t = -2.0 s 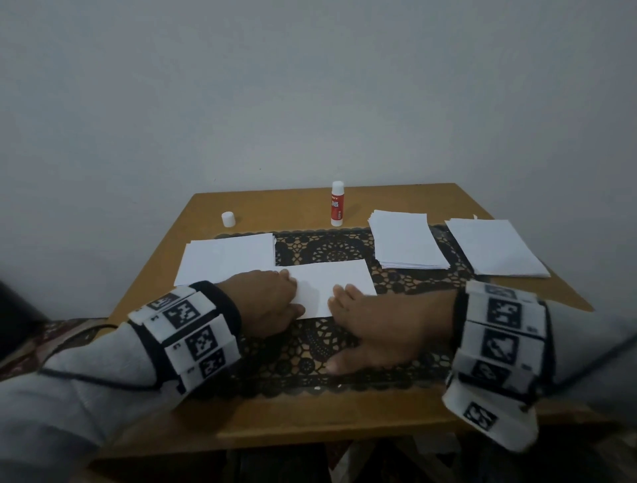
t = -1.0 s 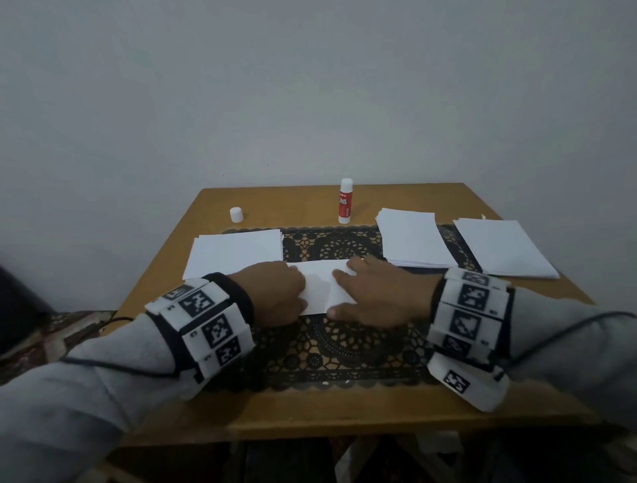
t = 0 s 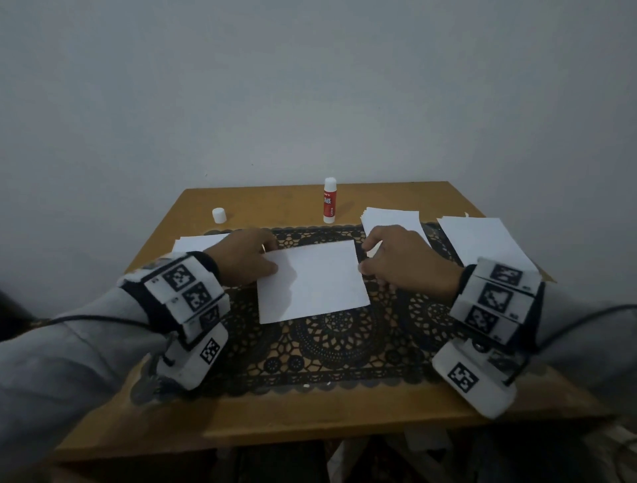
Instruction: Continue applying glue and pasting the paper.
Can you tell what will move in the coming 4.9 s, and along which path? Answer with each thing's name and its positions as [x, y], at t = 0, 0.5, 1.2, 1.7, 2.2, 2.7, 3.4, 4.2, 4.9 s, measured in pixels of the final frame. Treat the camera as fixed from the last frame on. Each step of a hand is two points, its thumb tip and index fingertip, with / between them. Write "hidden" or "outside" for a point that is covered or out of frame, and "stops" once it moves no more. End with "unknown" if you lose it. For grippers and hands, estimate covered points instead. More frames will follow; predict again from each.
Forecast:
glued white paper sheet: [311, 280] [255, 251] [218, 249] [221, 254] [217, 251] stops
white paper sheet: [394, 220] [394, 220] [394, 220] [394, 220] [394, 220] [394, 220] [407, 233] [367, 258] [325, 296]
left hand: [276, 263]/[274, 257] [211, 246]/[210, 244] [172, 266]/[181, 247] [180, 268]/[184, 251] [321, 251]/[331, 243] [399, 256]/[396, 236] [392, 251]/[396, 251] [317, 256]/[328, 261] [257, 282]/[279, 295]
right hand: [358, 263]/[363, 254] [303, 253]/[305, 247] [250, 249]/[265, 258] [268, 244]/[288, 255] [419, 228]/[437, 237] [426, 224]/[429, 228] [433, 218]/[434, 222] [430, 218]/[439, 225] [430, 221]/[440, 229]

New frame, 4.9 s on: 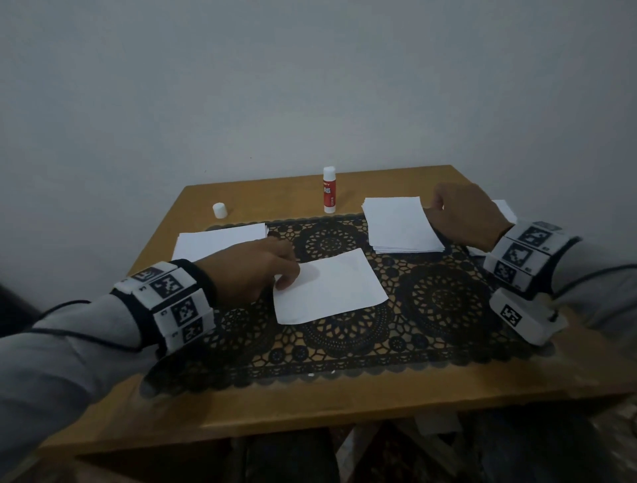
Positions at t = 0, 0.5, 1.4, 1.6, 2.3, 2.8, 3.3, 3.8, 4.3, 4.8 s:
red and white glue stick: [329, 189] [329, 189] [329, 189] [329, 189] [327, 190] [329, 203] [301, 244] [299, 251] [357, 246] [382, 235]
left hand: [259, 274]/[282, 287] [255, 281]/[282, 285] [303, 306]/[307, 272] [299, 304]/[307, 271] [296, 302]/[307, 269] [295, 284]/[309, 264] [302, 316]/[316, 299] [300, 318]/[316, 297] [299, 308]/[320, 293] [305, 307]/[337, 286]
right hand: [432, 206]/[442, 213] [431, 209]/[441, 217] [347, 190]/[351, 188] [329, 194]/[338, 180] [323, 193]/[330, 189] [320, 202]/[332, 200] [288, 245]/[299, 246] [288, 253]/[297, 253] [346, 248]/[356, 250] [370, 237]/[383, 241]

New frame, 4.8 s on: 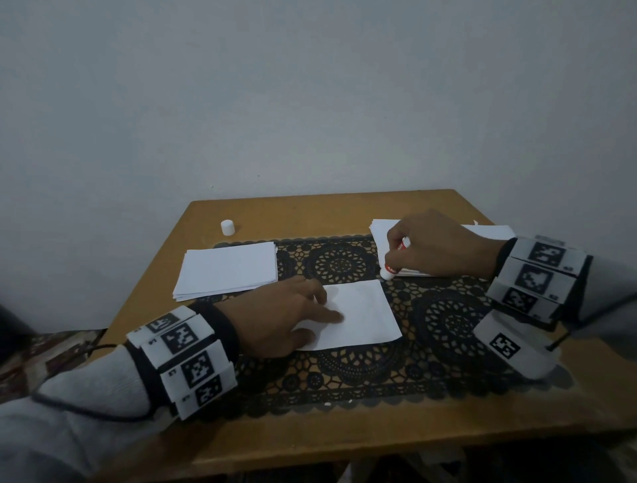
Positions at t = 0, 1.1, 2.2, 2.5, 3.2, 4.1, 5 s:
white paper sheet: [341, 314] [342, 315] [350, 313] [352, 304] [342, 304] [339, 307] [347, 312]
red and white glue stick: [395, 259] [403, 308] [422, 280] [424, 279] [392, 262] [369, 277] [402, 272]
left hand: [319, 332]/[351, 310] [322, 331]/[352, 309] [342, 315]/[338, 283] [341, 294]/[335, 281] [334, 285]/[332, 275] [334, 290]/[332, 279] [326, 280]/[362, 254]
right hand: [383, 261]/[397, 265] [386, 312]/[392, 320] [411, 269]/[414, 286] [410, 269]/[413, 284] [381, 253]/[385, 264] [357, 279]/[368, 284] [394, 260]/[400, 277]

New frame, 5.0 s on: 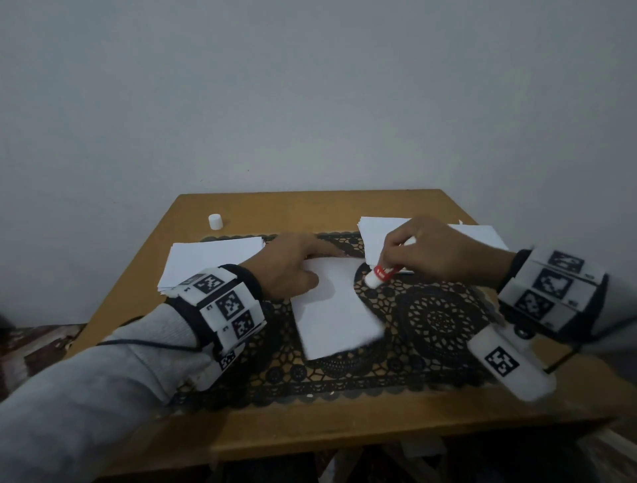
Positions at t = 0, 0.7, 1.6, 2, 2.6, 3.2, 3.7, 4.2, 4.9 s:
white paper sheet: [332, 307] [336, 269] [328, 298] [327, 300] [321, 299] [313, 289] [317, 291] [332, 313] [335, 314]
white paper sheet: [482, 236] [482, 236] [482, 236] [482, 236] [482, 236] [482, 236] [482, 236] [482, 236] [485, 252]
red and white glue stick: [386, 268] [385, 263] [365, 265] [370, 289] [391, 241] [337, 203] stops
left hand: [312, 275]/[348, 250] [311, 270]/[307, 261] [308, 301]/[317, 280] [309, 302]/[321, 280] [309, 306]/[323, 281] [314, 303]/[323, 275] [314, 304]/[318, 273] [311, 308]/[318, 285] [314, 291]/[317, 281]
right hand: [379, 256]/[384, 273] [376, 253]/[380, 265] [356, 265]/[363, 270] [357, 290]/[365, 296] [389, 250]/[387, 258] [333, 214]/[339, 202] [336, 206]/[350, 188] [471, 258]/[473, 240] [464, 270]/[460, 262]

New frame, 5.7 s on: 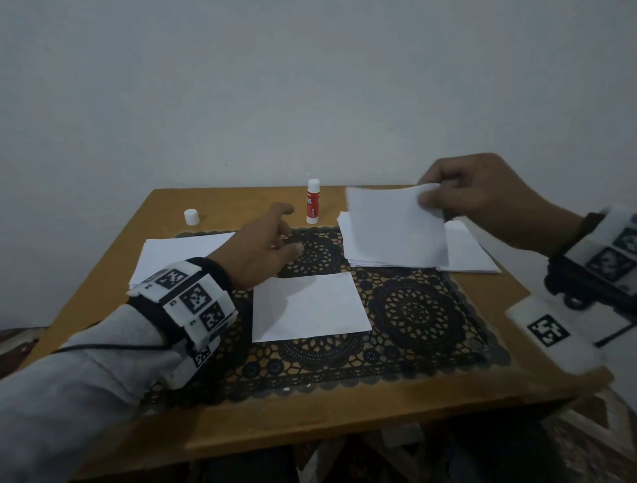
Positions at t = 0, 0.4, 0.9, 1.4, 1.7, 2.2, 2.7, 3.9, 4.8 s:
white paper sheet: [396, 225] [327, 260] [317, 297] [313, 306] [313, 309] [311, 309] [308, 309] [318, 311] [318, 306]
left hand: [303, 241]/[299, 210] [283, 236]/[274, 253] [269, 276]/[249, 289] [270, 286]/[248, 292] [271, 287]/[250, 293] [272, 289]/[251, 293] [278, 297]/[280, 274] [279, 295]/[281, 279] [270, 282]/[265, 292]
right hand: [422, 198]/[424, 204] [363, 248]/[363, 249] [351, 287]/[368, 293] [348, 292]/[366, 298] [348, 293]/[368, 298] [345, 295]/[367, 294] [293, 372]/[293, 302] [334, 355]/[336, 292] [281, 369]/[282, 304]

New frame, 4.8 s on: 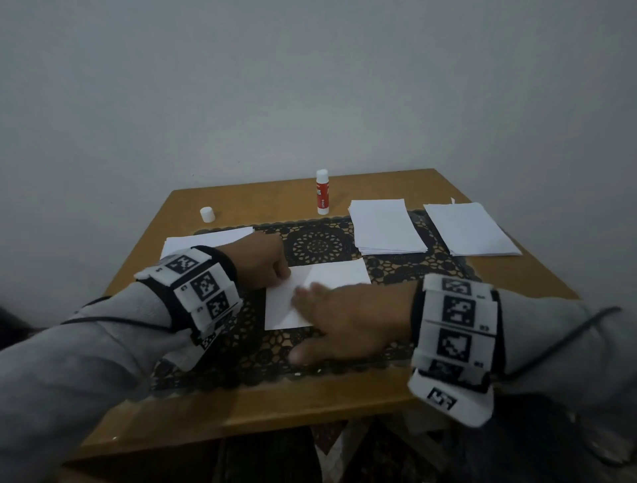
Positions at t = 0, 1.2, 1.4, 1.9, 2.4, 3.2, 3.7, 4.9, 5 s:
left hand: [282, 273]/[278, 282] [333, 358]/[316, 300] [325, 361]/[300, 296] [347, 358]/[329, 297] [298, 314]/[304, 270] stops
right hand: [291, 355]/[294, 294] [356, 309]/[350, 266] [357, 310]/[350, 267] [357, 310]/[350, 266] [349, 321]/[351, 270] [312, 365]/[335, 299] [303, 348]/[309, 281] [325, 316]/[348, 296] [318, 333]/[339, 305]

